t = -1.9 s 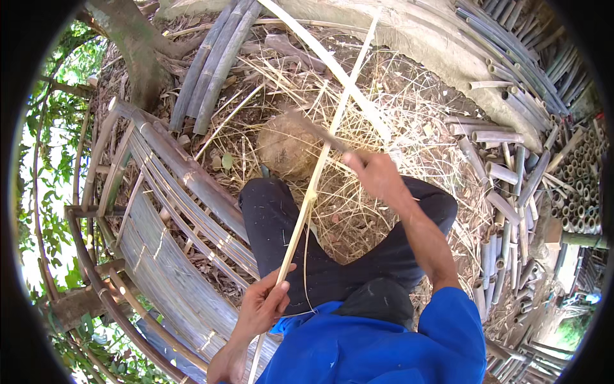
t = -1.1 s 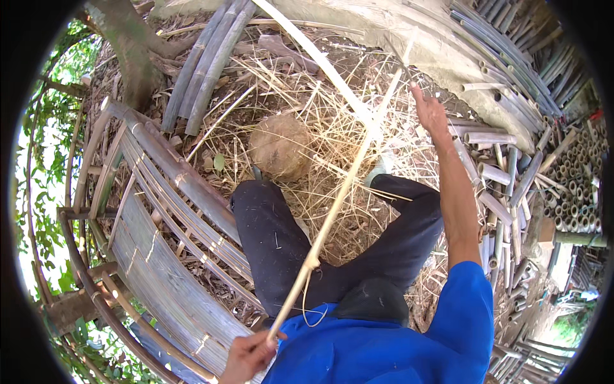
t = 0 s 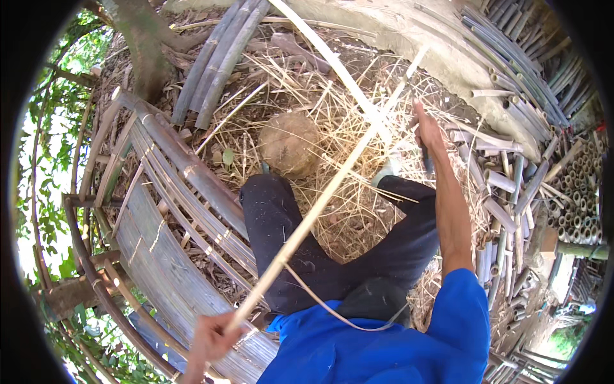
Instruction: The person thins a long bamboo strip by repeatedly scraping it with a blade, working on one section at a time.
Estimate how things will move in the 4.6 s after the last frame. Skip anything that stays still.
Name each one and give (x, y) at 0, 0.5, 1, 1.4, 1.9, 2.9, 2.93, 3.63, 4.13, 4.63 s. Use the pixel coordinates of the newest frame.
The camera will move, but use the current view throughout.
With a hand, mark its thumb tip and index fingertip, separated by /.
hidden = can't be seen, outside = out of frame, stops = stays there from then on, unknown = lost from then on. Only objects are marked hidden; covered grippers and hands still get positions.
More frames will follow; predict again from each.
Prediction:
long thin bamboo strip: (328, 192) (196, 208) (195, 240) (208, 240) (244, 231) (246, 216) (244, 215) (247, 220) (254, 225) (253, 224)
machete with dark handle: (420, 120) (357, 150) (285, 187) (300, 199) (290, 197) (325, 172) (332, 171) (251, 202) (319, 165) (280, 197)
left hand: (245, 329)/(244, 321) (116, 297)/(99, 287) (104, 347)/(111, 306) (125, 358)/(145, 314) outside/(173, 334) (146, 351)/(168, 311) (146, 349)/(169, 312) (151, 364)/(179, 316) (150, 367)/(172, 328) (177, 345)/(190, 327)
right hand: (414, 103)/(411, 126) (342, 136)/(340, 146) (316, 215)/(314, 200) (321, 223)/(319, 201) (305, 211)/(311, 199) (330, 187)/(334, 183) (331, 186)/(336, 183) (304, 206)/(307, 201) (326, 180)/(329, 178) (310, 211)/(312, 203)

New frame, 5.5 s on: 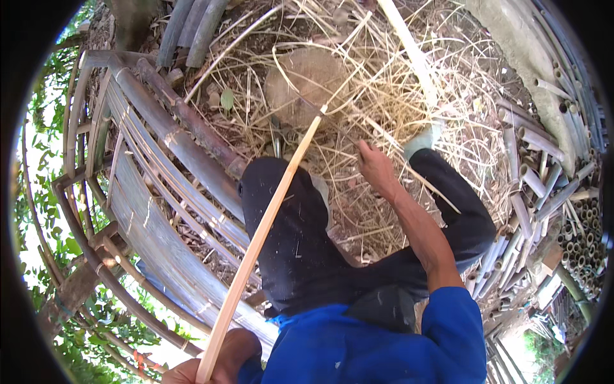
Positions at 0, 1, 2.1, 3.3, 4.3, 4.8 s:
long thin bamboo strip: (249, 257) (244, 253) (247, 252) (250, 238) hidden hidden
machete with dark handle: (336, 125) (287, 197) (317, 169) (328, 136) (333, 111) (334, 109)
right hand: (354, 154)/(358, 152) (318, 205)/(322, 201) (329, 182)/(336, 179) (335, 145)/(338, 145) (334, 120)/(345, 114) (334, 122)/(344, 116)

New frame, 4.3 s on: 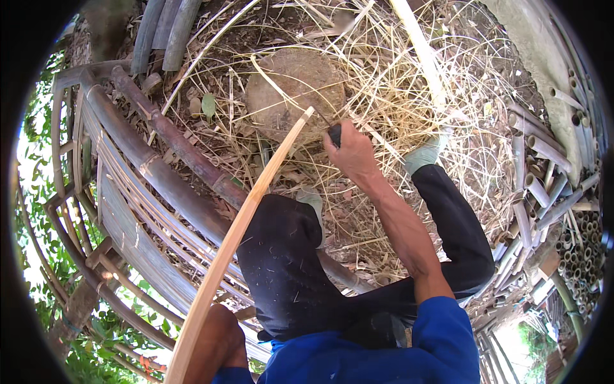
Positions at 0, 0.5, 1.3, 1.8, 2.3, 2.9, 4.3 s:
long thin bamboo strip: hidden hidden hidden hidden (273, 313) (332, 316) (338, 303)
machete with dark handle: (326, 125) (328, 121) (385, 78) (502, 126) (414, 199) (412, 181) (413, 186)
right hand: (328, 135)/(341, 128) (328, 137)/(340, 129) (390, 132)/(405, 126) (471, 187)/(470, 195) (417, 273)/(418, 239) (414, 239)/(435, 223) (415, 247)/(427, 215)

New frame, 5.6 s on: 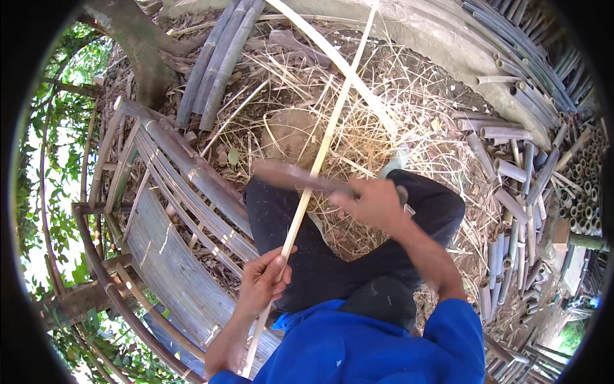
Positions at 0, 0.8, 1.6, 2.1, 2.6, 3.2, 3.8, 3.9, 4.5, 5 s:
long thin bamboo strip: (306, 197) (295, 207) (298, 210) (272, 206) (72, 223) (100, 317) (152, 287) (163, 280) (142, 293) (146, 275)
machete with dark handle: (315, 183) (313, 189) (319, 192) (300, 223) (399, 105) (385, 118) (355, 112) (361, 121) (284, 157) (294, 154)
left hand: (282, 257)/(293, 252) (282, 268)/(293, 259) (282, 289)/(282, 280) (276, 255)/(284, 245) (85, 246)/(79, 233) (108, 270)/(109, 275) (209, 255)/(193, 257) (228, 255)/(215, 256) (204, 264)/(202, 261) (194, 245)/(199, 246)
right hand: (334, 202)/(353, 194) (336, 201)/(357, 195) (348, 179)/(368, 183) (322, 223)/(341, 210) (403, 120)/(386, 139) (391, 131)/(377, 153) (368, 136)/(361, 158) (368, 135)/(361, 158) (305, 183)/(305, 164) (317, 182)/(316, 163)

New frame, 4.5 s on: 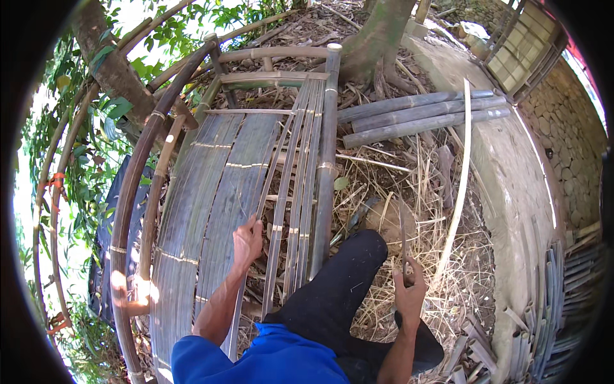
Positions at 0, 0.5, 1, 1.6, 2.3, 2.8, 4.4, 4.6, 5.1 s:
long thin bamboo strip: (262, 206) (267, 196) (268, 205) (275, 204) (279, 199) stops
machete with dark handle: (404, 245) (409, 250) (399, 249) (367, 247) (367, 251) (368, 254) (389, 271) (411, 249) (452, 269)
long thin bamboo strip: hidden hidden hidden hidden (249, 240) (250, 227) (231, 226) (292, 249) (307, 243)
left hand: (259, 223)/(256, 217) (266, 201)/(265, 204) (270, 203)/(272, 206) (279, 186)/(279, 194) (262, 240)/(255, 240) (259, 205)/(257, 205) (233, 226)/(231, 225) (302, 254)/(305, 243) (313, 288)/(318, 273)
right hand: (398, 273)/(407, 262) (402, 279)/(411, 268) (394, 278)/(402, 270) (369, 278)/(380, 264) (369, 278)/(385, 262) (369, 281)/(382, 268) (383, 270)/(381, 266) (404, 256)/(393, 255) (441, 259)/(435, 262)

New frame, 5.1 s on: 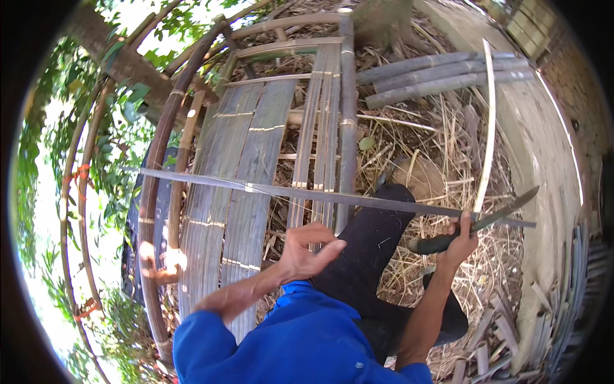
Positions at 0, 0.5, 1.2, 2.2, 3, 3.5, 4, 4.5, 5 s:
machete with dark handle: (480, 224) (435, 241) (416, 229) (370, 205) (414, 216) (421, 229) (408, 219) (420, 228) (404, 234)
long thin bamboo strip: (331, 198) (340, 167) (382, 199) (373, 205) (368, 203) (356, 204) (356, 201) (349, 203) (384, 214)
left hand: (334, 236)/(339, 221) (204, 116)/(235, 130) (258, 201)/(304, 198) (218, 219)/(278, 228) (207, 199)/(275, 219) (182, 187)/(248, 215) (196, 165)/(241, 194) (158, 190)/(232, 202) (271, 307)/(311, 255)
right hand: (467, 212)/(462, 216) (432, 244)/(440, 232) (406, 248)/(421, 240) (392, 243)/(400, 240) (404, 232)/(410, 228) (411, 236)/(416, 237) (403, 230)/(408, 229) (411, 234)/(416, 235) (405, 250)/(414, 253)

